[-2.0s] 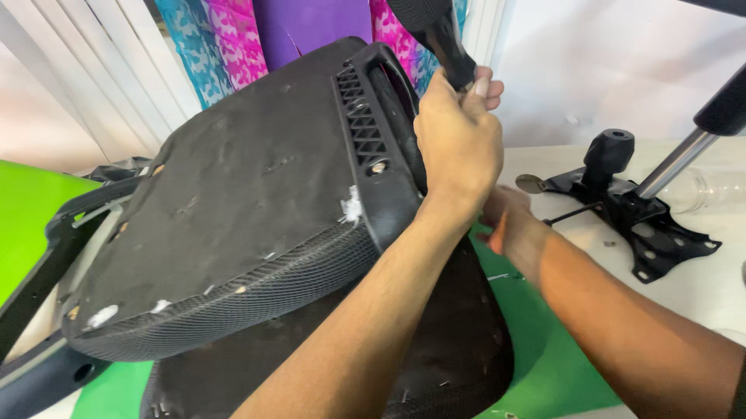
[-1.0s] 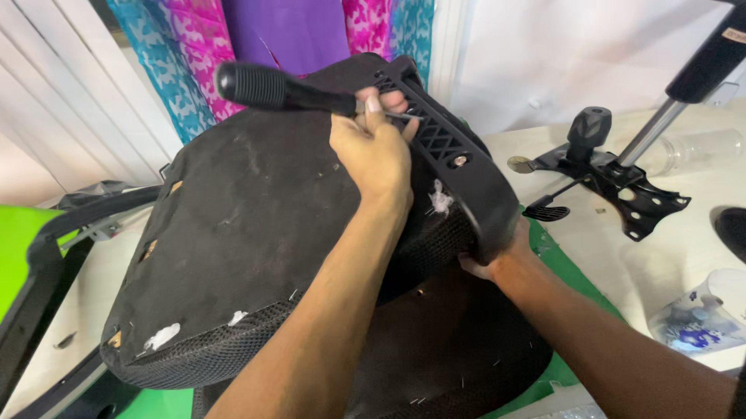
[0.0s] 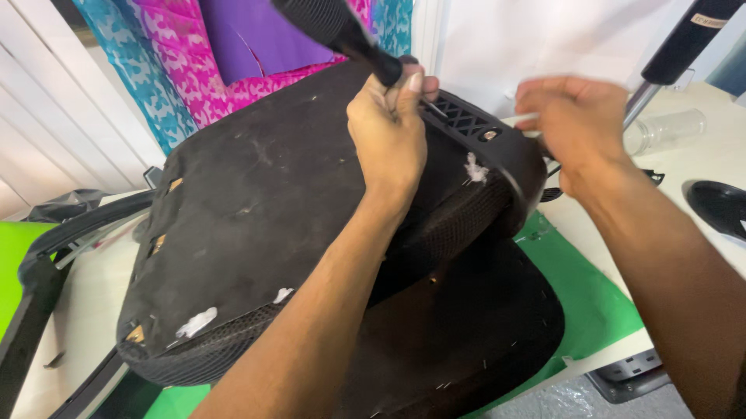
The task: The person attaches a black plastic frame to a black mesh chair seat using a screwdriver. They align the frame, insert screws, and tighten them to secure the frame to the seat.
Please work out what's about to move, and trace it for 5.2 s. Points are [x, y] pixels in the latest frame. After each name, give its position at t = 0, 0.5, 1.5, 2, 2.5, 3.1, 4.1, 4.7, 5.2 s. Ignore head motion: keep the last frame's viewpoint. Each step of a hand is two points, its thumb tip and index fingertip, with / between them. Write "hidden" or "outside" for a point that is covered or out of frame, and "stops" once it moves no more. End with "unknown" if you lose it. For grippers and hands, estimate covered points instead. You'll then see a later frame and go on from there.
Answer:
black-handled screwdriver: [373, 56] [449, 36] [495, 6] outside outside outside outside [515, 1] [491, 27]
left hand: [415, 75]/[418, 67] [477, 67]/[474, 70] [518, 65]/[518, 57] [501, 59]/[512, 51] [505, 53]/[514, 48] [502, 60]/[514, 47] [533, 58]/[540, 66] [524, 69]/[529, 61] [515, 79]/[521, 83]
right hand: [528, 105]/[521, 98] [468, 47]/[467, 28] [490, 36]/[497, 15] [478, 4]/[484, 13] [483, 1]/[488, 10] [465, 11]/outside [496, 9]/[507, 2] [487, 23]/[495, 5] [466, 52]/[484, 32]

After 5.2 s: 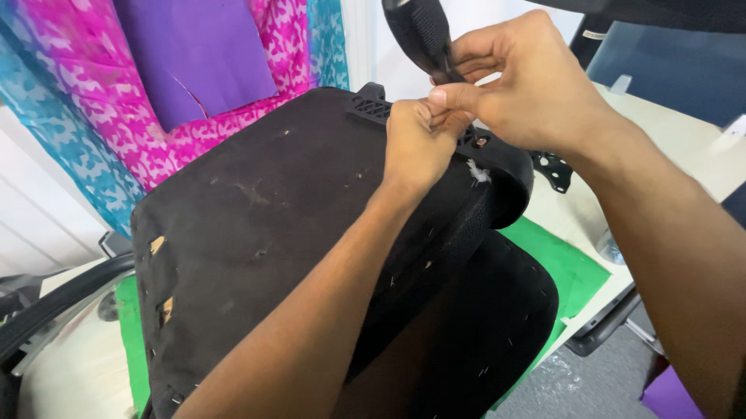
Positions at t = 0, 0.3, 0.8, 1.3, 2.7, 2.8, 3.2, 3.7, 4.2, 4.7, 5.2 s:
black-handled screwdriver: [443, 70] [463, 31] [533, 123] [523, 143] [475, 102] [445, 109] [402, 123] [355, 131] [347, 129] [467, 183] [477, 162]
black mesh chair seat with plastic armrest frame: [294, 235] [294, 235] [289, 232] [277, 234] [269, 239] [269, 240] [276, 242] [276, 242] [280, 238] [301, 229] [323, 229]
black stapled chair backrest cushion: [414, 332] [414, 332] [414, 332] [414, 332] [414, 332] [414, 332] [414, 332] [414, 332] [414, 332] [406, 351] [422, 345]
left hand: [469, 108]/[474, 110] [468, 95]/[464, 81] [443, 177]/[412, 145] [464, 224]/[409, 142] [419, 175]/[422, 170] [401, 173]/[418, 182] [393, 178]/[402, 181] [350, 181]/[364, 180] [372, 187]/[356, 190] [423, 275]/[395, 206] [440, 278]/[415, 211]
right hand: [432, 96]/[443, 76] [459, 51]/[457, 38] [473, 144]/[521, 138] [458, 163]/[499, 159] [466, 58]/[471, 77] [439, 62]/[438, 81] [388, 84]/[379, 116] [452, 157]/[501, 149] [486, 206]/[465, 201] [473, 256]/[496, 227] [474, 259]/[491, 237]

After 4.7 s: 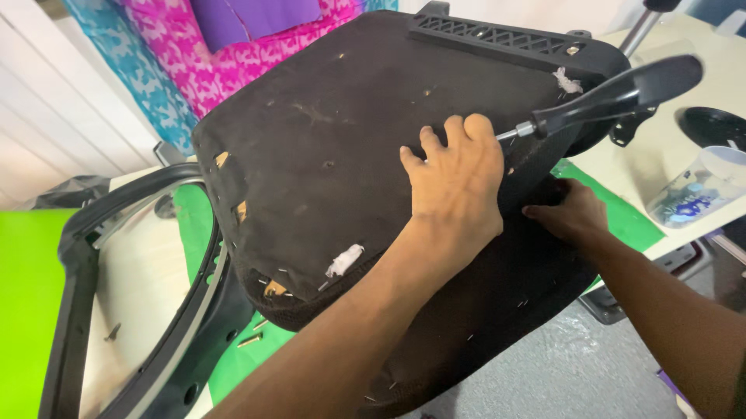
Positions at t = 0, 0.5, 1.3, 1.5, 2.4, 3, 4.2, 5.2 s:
black-handled screwdriver: [562, 118] [580, 94] [588, 118] [578, 177] [559, 57] [602, 15] outside outside
black mesh chair seat with plastic armrest frame: [373, 151] [395, 157] [390, 145] [380, 157] [353, 155] stops
black stapled chair backrest cushion: [449, 291] [464, 288] [440, 300] [443, 311] [437, 286] stops
left hand: [490, 214]/[476, 137] [507, 218]/[497, 143] [495, 197]/[507, 148] [485, 225]/[501, 189] [522, 152]/[505, 123] [572, 80]/[578, 82] [611, 27]/[600, 47] [585, 16]/[580, 30]
right hand: [526, 213]/[554, 187] [527, 216]/[546, 198] [527, 238]/[553, 221] [525, 238]/[548, 222] [542, 64]/[552, 48] [578, 29]/[597, 25] outside outside

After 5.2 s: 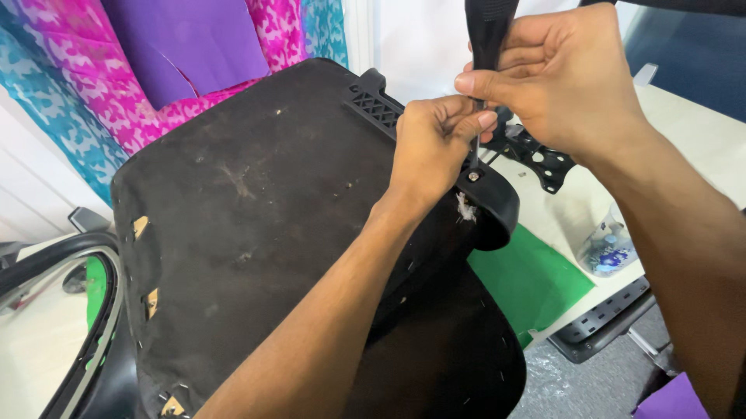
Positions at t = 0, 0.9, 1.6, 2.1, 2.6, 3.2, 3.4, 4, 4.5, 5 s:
black-handled screwdriver: [485, 61] [509, 62] [500, 63] [491, 89] [488, 90] [502, 80] [504, 81] [496, 76] [487, 71] [479, 83]
left hand: [490, 115]/[489, 125] [503, 113]/[517, 113] [494, 121]/[503, 112] [496, 142]/[491, 137] [494, 142]/[493, 143] [500, 136]/[479, 152] [497, 138]/[498, 142] [493, 136]/[483, 155] [493, 135]/[492, 144] [485, 147]/[490, 142]
right hand: [465, 80]/[471, 68] [477, 62]/[536, 66] [480, 77]/[520, 79] [462, 120]/[477, 83] [488, 120]/[476, 87] [487, 102]/[490, 81] [500, 100]/[491, 64] [470, 86]/[487, 82] [480, 85]/[472, 63] [473, 100]/[466, 72]

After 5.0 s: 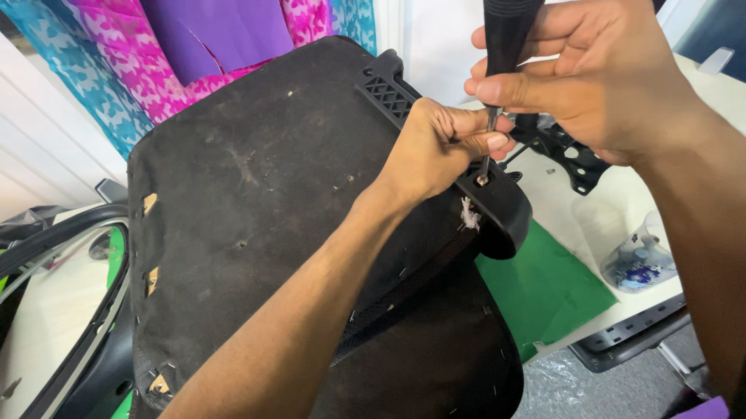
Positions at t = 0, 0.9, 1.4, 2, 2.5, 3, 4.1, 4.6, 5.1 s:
black-handled screwdriver: [500, 68] [506, 67] [524, 34] [522, 53] [516, 55] [525, 48] [529, 51] [527, 53] [515, 54]
left hand: [504, 139]/[510, 134] [508, 141]/[510, 139] [519, 107]/[523, 106] [536, 183]/[485, 100] [487, 248]/[501, 133] [503, 219]/[493, 144] [500, 122]/[492, 145] [511, 126]/[519, 130] [515, 124]/[521, 115]
right hand: [486, 88]/[484, 54] [494, 89]/[488, 53] [513, 52]/[515, 5] [501, 74]/[503, 39] [495, 76]/[499, 46] [508, 72]/[510, 29] [494, 69]/[508, 33] [503, 73]/[515, 47] [512, 79]/[497, 43]

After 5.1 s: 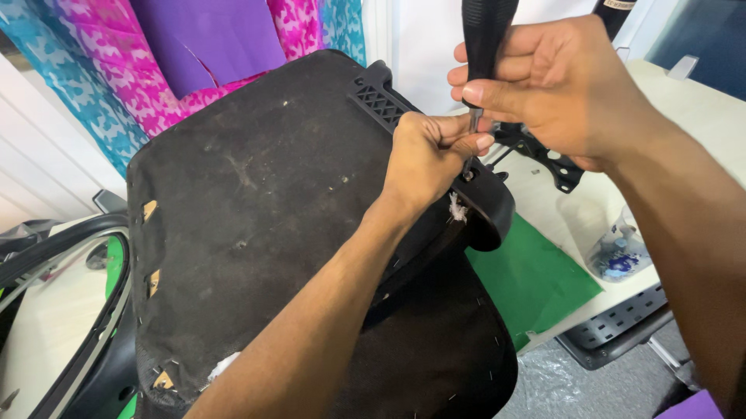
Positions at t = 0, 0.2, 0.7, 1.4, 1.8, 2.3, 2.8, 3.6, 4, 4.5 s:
black-handled screwdriver: [480, 72] [486, 79] [484, 82] [488, 85] [490, 78] [489, 86] [482, 98] [473, 96] [488, 81] [477, 85]
left hand: [487, 135]/[492, 127] [488, 140]/[485, 133] [486, 143]/[493, 138] [487, 140]/[488, 146] [497, 132]/[492, 144] [492, 143]/[496, 148] [481, 148]/[466, 169] [471, 141]/[478, 157] [489, 133]/[464, 158] [486, 138]/[483, 140]
right hand: [477, 94]/[463, 63] [469, 101]/[477, 75] [481, 100]/[465, 73] [488, 102]/[473, 58] [474, 98]/[482, 59] [487, 102]/[469, 72] [458, 116]/[472, 85] [447, 108]/[459, 84] [480, 99]/[468, 78] [462, 93]/[479, 70]

